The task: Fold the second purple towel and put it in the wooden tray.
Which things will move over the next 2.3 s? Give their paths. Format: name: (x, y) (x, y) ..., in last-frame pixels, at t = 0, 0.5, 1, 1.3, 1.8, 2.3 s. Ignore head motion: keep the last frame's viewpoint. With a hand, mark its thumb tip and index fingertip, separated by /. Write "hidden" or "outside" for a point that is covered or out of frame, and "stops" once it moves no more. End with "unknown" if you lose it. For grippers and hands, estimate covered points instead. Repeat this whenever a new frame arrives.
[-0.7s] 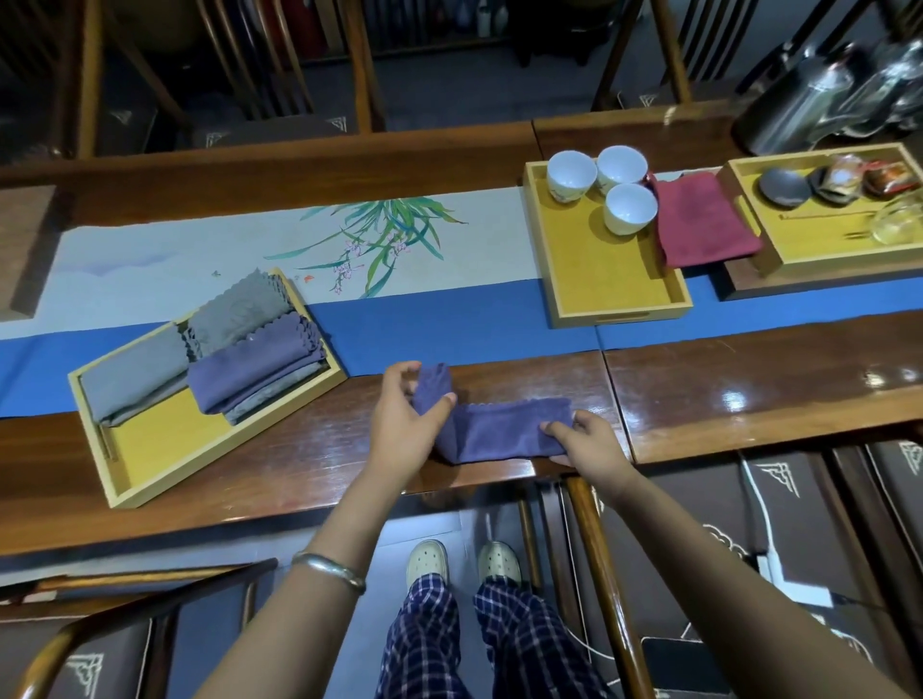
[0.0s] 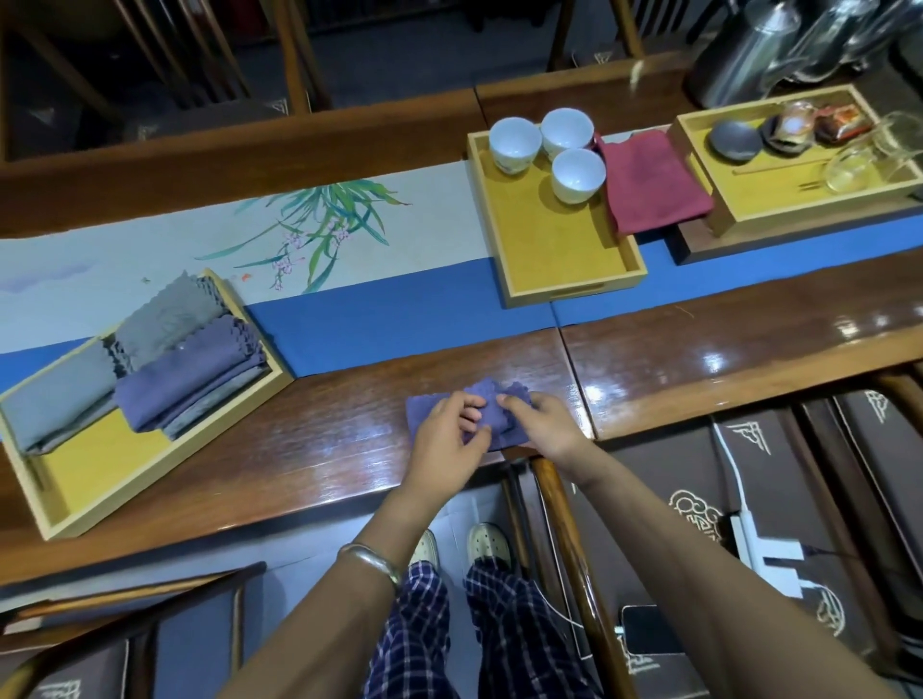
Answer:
purple towel: (470, 414) (472, 414) (441, 410) (262, 408) (31, 465) (76, 455)
left hand: (483, 430)/(484, 409) (508, 428)/(506, 416) (393, 397)/(381, 388) (220, 423)/(238, 420) outside (12, 473)/(23, 480)
right hand: (498, 398)/(498, 413) (504, 383)/(494, 410) (460, 390)/(455, 402) (289, 370)/(283, 386) (72, 430)/(96, 425) (100, 410)/(119, 394)

